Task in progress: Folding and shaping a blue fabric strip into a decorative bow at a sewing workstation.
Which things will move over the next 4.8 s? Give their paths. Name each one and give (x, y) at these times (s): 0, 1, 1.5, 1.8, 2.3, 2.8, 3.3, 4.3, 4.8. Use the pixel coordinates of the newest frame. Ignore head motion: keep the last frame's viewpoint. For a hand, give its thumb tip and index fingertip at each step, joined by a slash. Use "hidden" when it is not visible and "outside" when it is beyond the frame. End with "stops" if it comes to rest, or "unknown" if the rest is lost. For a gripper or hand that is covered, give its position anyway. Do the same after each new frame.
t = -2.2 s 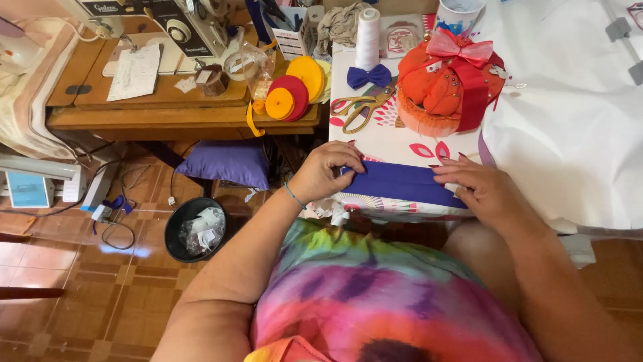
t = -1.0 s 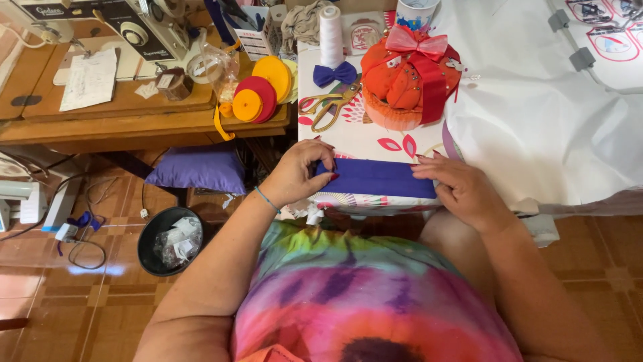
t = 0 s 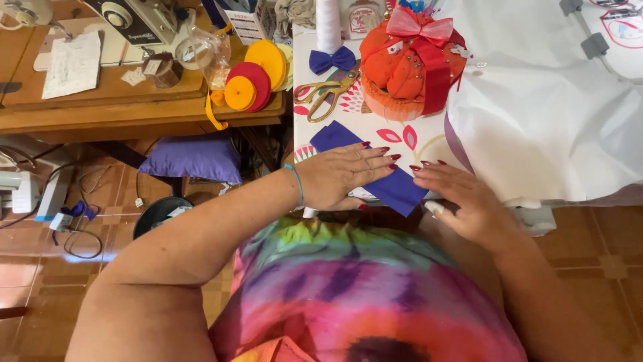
blue fabric strip: (372, 170) (369, 170) (368, 166) (364, 166) (356, 155) (353, 158) (345, 144) (350, 154) (350, 153)
left hand: (365, 204)/(389, 168) (358, 197)/(362, 142) (382, 192)/(386, 151) (365, 217)/(384, 165) (359, 219)/(372, 170) (348, 212)/(355, 151) (368, 178)/(372, 171) (359, 193)/(359, 182) (357, 217)/(356, 181)
right hand: (430, 202)/(415, 180) (416, 201)/(396, 187) (417, 201)/(397, 185) (407, 201)/(396, 194) (396, 162)/(380, 157) (384, 165)/(377, 162) (380, 170)/(382, 167) (380, 165)/(366, 148) (379, 164)/(366, 147)

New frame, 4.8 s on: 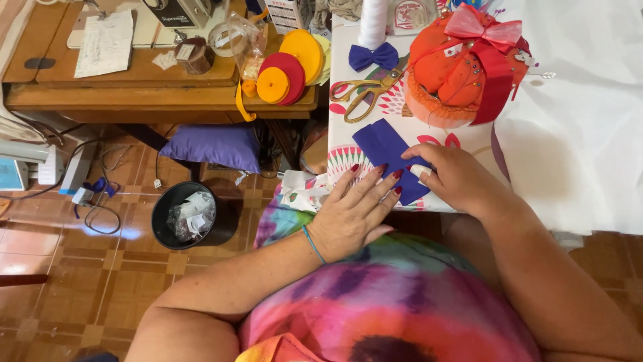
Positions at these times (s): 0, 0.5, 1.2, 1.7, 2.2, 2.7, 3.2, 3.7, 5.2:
left hand: (397, 229)/(399, 190) (397, 231)/(400, 192) (395, 228)/(399, 193) (394, 227)/(399, 194) (418, 217)/(421, 185) (414, 239)/(420, 190) (412, 238)/(411, 199) (374, 191)/(386, 179) (401, 137)/(397, 129)
right hand: (420, 172)/(406, 153) (422, 171)/(409, 148) (429, 166)/(423, 154) (425, 168)/(420, 160) (425, 171)/(420, 162) (460, 181)/(449, 162) (402, 211)/(396, 173) (397, 225)/(390, 176) (383, 210)/(389, 177)

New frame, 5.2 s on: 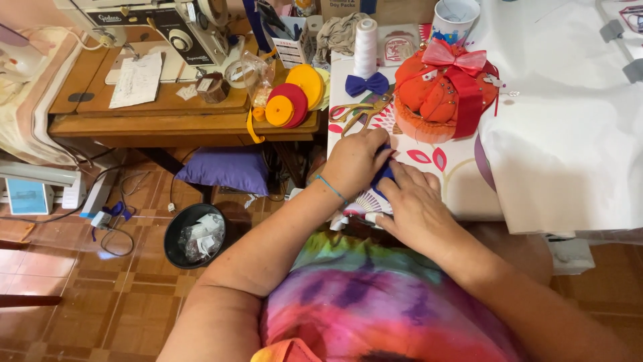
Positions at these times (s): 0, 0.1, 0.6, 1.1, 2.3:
left hand: (389, 152)/(385, 145) (393, 154)/(389, 146) (385, 164)/(380, 141) (384, 151)/(373, 136) (364, 159)/(368, 158)
right hand: (376, 218)/(381, 188) (375, 221)/(378, 188) (380, 222)/(371, 183) (381, 224)/(367, 180) (405, 223)/(379, 188)

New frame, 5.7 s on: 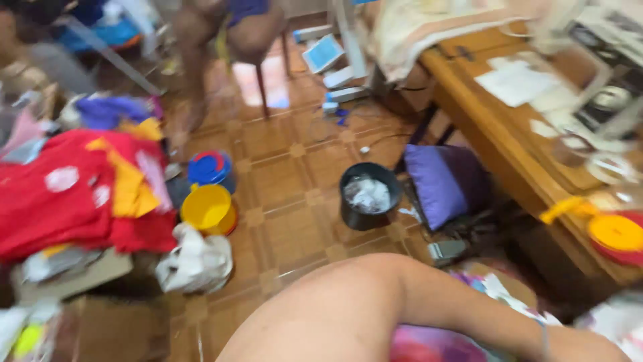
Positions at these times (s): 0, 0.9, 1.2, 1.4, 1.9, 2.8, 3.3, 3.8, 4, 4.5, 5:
left hand: outside outside/(642, 351) outside outside outside outside outside outside outside outside outside
right hand: (606, 289)/(588, 271) outside outside outside outside outside outside outside outside outside outside

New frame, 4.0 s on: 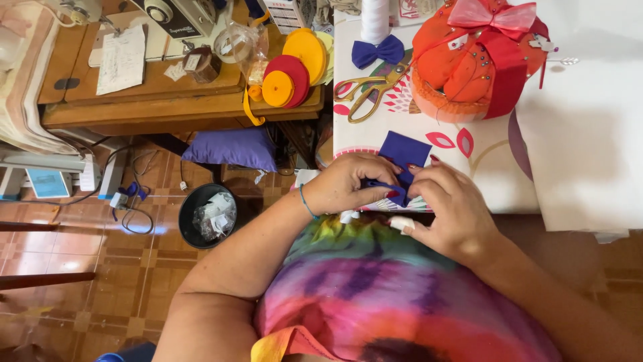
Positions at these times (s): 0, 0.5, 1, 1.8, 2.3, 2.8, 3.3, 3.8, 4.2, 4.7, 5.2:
left hand: (396, 195)/(395, 194) (398, 187)/(400, 182) (397, 166)/(398, 165) (396, 165)/(398, 160) (395, 169)/(396, 162) (391, 169)/(395, 154) (377, 162)/(382, 144) (375, 162)/(379, 159) (390, 169)/(366, 144) (392, 169)/(383, 158) (391, 174)/(395, 157)
right hand: (399, 221)/(409, 192) (406, 199)/(417, 187) (417, 182)/(422, 159) (423, 194)/(414, 176) (415, 202)/(406, 183) (409, 204)/(404, 186) (409, 205)/(402, 185) (413, 201)/(407, 183) (415, 199)/(411, 186) (418, 177)/(418, 125) (417, 180)/(418, 163)

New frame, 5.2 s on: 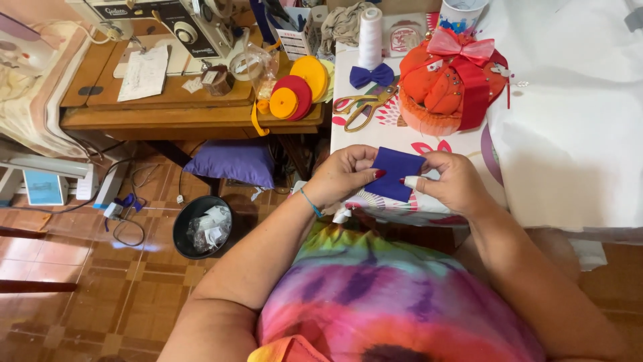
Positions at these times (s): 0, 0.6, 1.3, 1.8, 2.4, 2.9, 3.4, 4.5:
sewing needle with white thread: hidden hidden hidden hidden hidden hidden (441, 97) (415, 168)
left hand: (387, 174)/(390, 160) (402, 188)/(399, 180) (393, 186)/(388, 178) (405, 172)/(396, 171) (397, 174)/(388, 173) (393, 175)/(386, 172) stops
right hand: (409, 184)/(410, 170) (411, 187)/(409, 163) (420, 171)/(417, 152) (421, 168)/(423, 155) (452, 136)/(440, 120) (421, 60)/(427, 73) (462, 109)/(445, 93) (427, 171)/(420, 166)

